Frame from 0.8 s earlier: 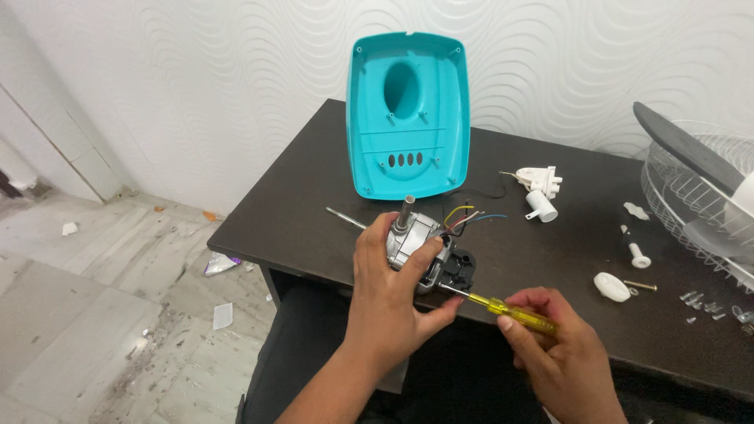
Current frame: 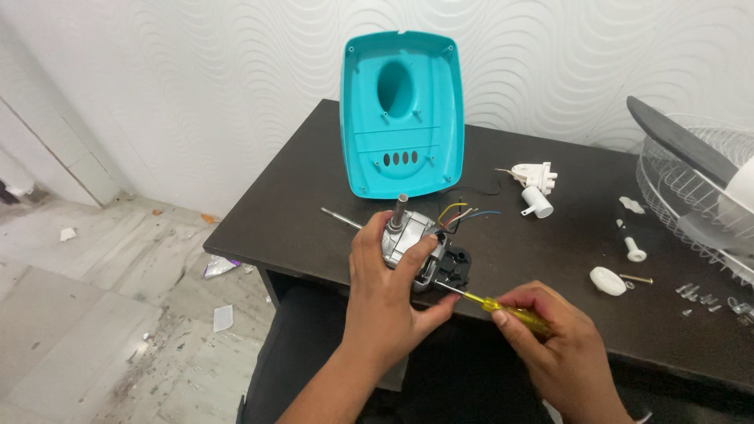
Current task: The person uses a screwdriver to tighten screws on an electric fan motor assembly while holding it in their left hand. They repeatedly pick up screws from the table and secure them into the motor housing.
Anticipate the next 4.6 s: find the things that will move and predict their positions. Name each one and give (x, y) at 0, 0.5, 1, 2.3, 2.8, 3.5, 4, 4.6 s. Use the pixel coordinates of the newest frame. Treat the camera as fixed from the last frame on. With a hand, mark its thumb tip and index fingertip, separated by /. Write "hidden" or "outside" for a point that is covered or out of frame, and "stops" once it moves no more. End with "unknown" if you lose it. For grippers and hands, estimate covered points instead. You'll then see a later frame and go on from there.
yellow-handled screwdriver: (495, 306) (492, 309) (486, 306) (515, 287) (514, 268) stops
small silver screw: hidden hidden hidden hidden hidden hidden (437, 280) (532, 298)
left hand: (453, 301)/(434, 239) (453, 302)/(431, 237) (455, 302)/(428, 234) (452, 301)/(426, 234) (441, 295)/(427, 233) (439, 297)/(427, 233) (436, 296)/(426, 233) (421, 292)/(420, 229)
right hand: (496, 313)/(499, 311) (489, 319)/(504, 299) (495, 294)/(492, 317) (517, 289)/(530, 288) (433, 295)/(445, 272) (436, 293)/(445, 282) (434, 291)/(444, 277) (528, 303)/(537, 306)

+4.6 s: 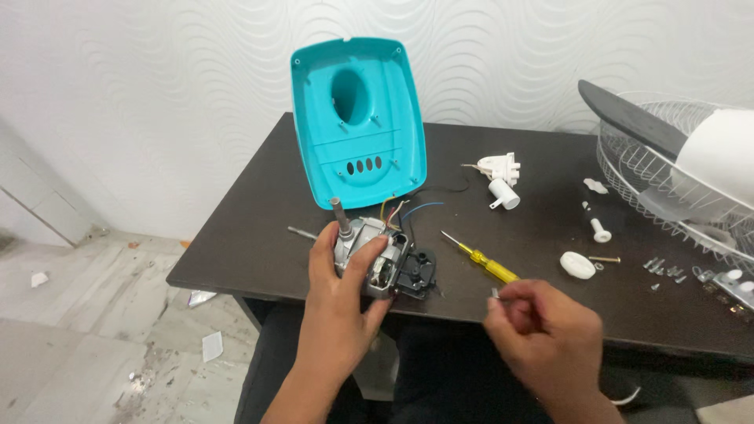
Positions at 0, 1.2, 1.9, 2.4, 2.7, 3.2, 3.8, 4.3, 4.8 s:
silver fan motor with black bracket: (373, 256) (382, 257) (380, 258) (374, 273) (362, 262) (327, 238) (311, 230) (318, 221) (324, 227)
small silver screw: (495, 293) (553, 296) (548, 291) (558, 286) stops
left hand: (389, 299)/(379, 237) (433, 297)/(382, 238) (424, 306)/(384, 240) (419, 305)/(356, 239) (403, 284)/(339, 222) (307, 206)/(325, 209) (305, 225)/(314, 217) (315, 220)/(314, 204) (326, 230)/(318, 208)
right hand: (494, 298)/(503, 299) (553, 308)/(562, 308) (553, 311)/(564, 311) (553, 305)/(562, 306) (551, 305)/(561, 305) (544, 308)/(557, 308) (547, 300)/(559, 301) (590, 229)/(612, 209) (574, 253)/(585, 199)

